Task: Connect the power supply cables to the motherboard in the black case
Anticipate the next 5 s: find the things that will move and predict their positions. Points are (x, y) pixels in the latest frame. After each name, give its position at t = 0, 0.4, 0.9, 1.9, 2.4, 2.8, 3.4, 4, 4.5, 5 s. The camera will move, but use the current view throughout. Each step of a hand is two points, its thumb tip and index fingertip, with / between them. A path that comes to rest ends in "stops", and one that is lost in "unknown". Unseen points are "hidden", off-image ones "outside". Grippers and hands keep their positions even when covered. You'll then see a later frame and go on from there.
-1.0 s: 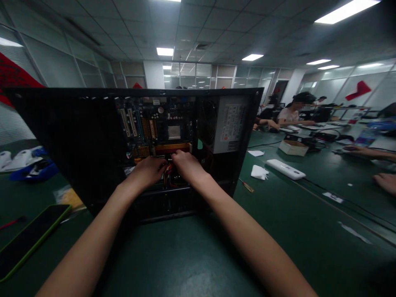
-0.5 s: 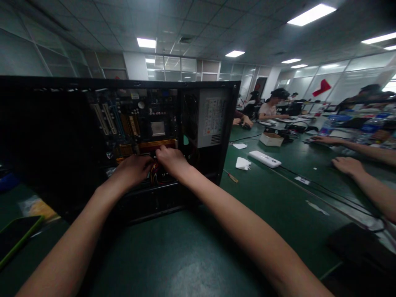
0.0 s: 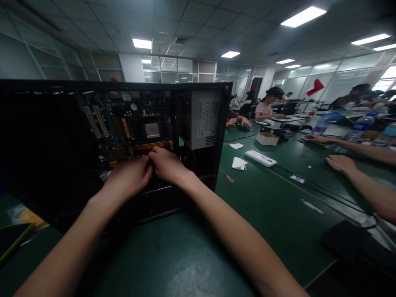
multicolored power supply cable bundle: (152, 169) (151, 169) (151, 170) (155, 175) (159, 178) (153, 173) (145, 158) (145, 159) (148, 164) (148, 168)
left hand: (150, 167)/(148, 166) (151, 171)/(151, 171) (152, 172)/(152, 172) (159, 177)/(161, 180) (159, 172)/(161, 176) (150, 168)/(156, 166) (142, 168)/(150, 158) (144, 159)/(146, 156) (147, 165)/(152, 162) (146, 163)/(150, 159)
right hand: (156, 161)/(152, 161) (153, 163)/(148, 165) (153, 164)/(148, 165) (160, 177)/(156, 179) (168, 192)/(167, 195) (156, 183)/(159, 181) (153, 156)/(145, 149) (153, 152)/(146, 143) (155, 156)/(139, 145) (161, 162)/(154, 158)

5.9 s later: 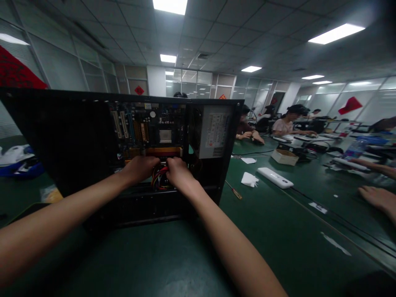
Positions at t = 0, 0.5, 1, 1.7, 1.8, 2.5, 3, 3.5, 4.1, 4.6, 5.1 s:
left hand: (156, 167)/(157, 169) (156, 168)/(157, 167) (155, 167)/(156, 166) (154, 167)/(156, 168) (154, 167)/(156, 168) (158, 167)/(158, 167) (158, 168)/(158, 167) (157, 167)/(158, 167) (153, 163)/(160, 158) (161, 173)/(164, 163) (161, 181)/(163, 176)

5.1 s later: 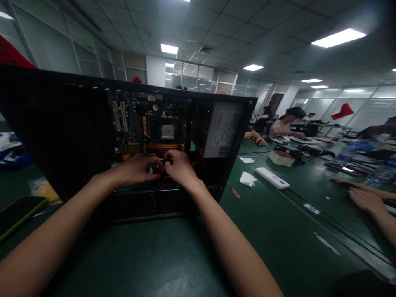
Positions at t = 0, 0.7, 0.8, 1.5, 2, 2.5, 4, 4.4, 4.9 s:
multicolored power supply cable bundle: (162, 168) (166, 181) (166, 181) (158, 164) (157, 157) (157, 161) (160, 171) stops
left hand: (162, 178)/(163, 173) (166, 180)/(162, 186) (166, 180)/(162, 186) (153, 164)/(159, 155) (154, 160)/(162, 152) (154, 154)/(158, 152) (157, 164)/(160, 163) stops
right hand: (168, 162)/(162, 161) (166, 191)/(166, 192) (166, 194)/(166, 195) (166, 158)/(161, 158) (168, 152)/(162, 146) (171, 158)/(158, 143) (174, 168)/(169, 167) stops

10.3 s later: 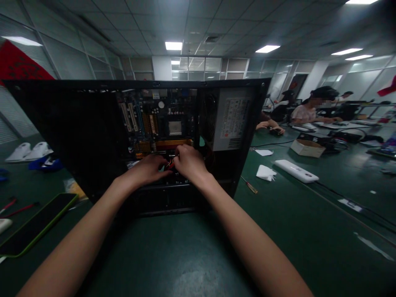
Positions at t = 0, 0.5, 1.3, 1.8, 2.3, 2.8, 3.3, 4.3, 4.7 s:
multicolored power supply cable bundle: (171, 164) (169, 166) (170, 168) (166, 169) (172, 177) (168, 170) (164, 161) (170, 167) (169, 168)
left hand: (171, 172)/(169, 169) (169, 173)/(167, 173) (171, 170)/(173, 173) (168, 173)/(166, 180) (169, 173)/(168, 178) (164, 166)/(169, 166) (161, 151)/(168, 147) (166, 160)/(171, 155) (167, 161)/(169, 158)
right hand: (178, 156)/(176, 156) (175, 158)/(173, 158) (174, 161)/(171, 162) (171, 168)/(167, 169) (174, 188)/(174, 185) (173, 171)/(170, 173) (172, 156)/(167, 149) (183, 163)/(178, 162) (182, 165)/(178, 162)

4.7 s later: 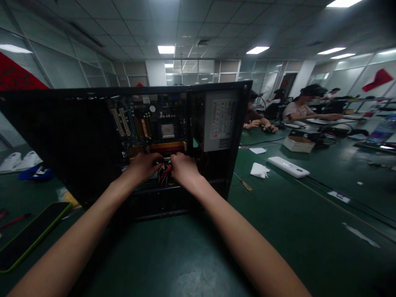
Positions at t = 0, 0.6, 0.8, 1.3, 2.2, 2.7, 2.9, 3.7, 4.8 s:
left hand: (162, 164)/(165, 161) (162, 163)/(164, 162) (162, 163)/(164, 162) (162, 163)/(164, 161) (164, 163)/(163, 161) (164, 163)/(162, 161) (163, 163)/(162, 161) (157, 163)/(159, 159) (169, 168)/(165, 165)
right hand: (177, 167)/(173, 164) (177, 167)/(173, 164) (177, 166)/(173, 160) (176, 160)/(172, 159) (172, 158)/(170, 159) (173, 158)/(171, 159) (173, 158)/(171, 159) (174, 158)/(172, 159) (180, 159)/(174, 156)

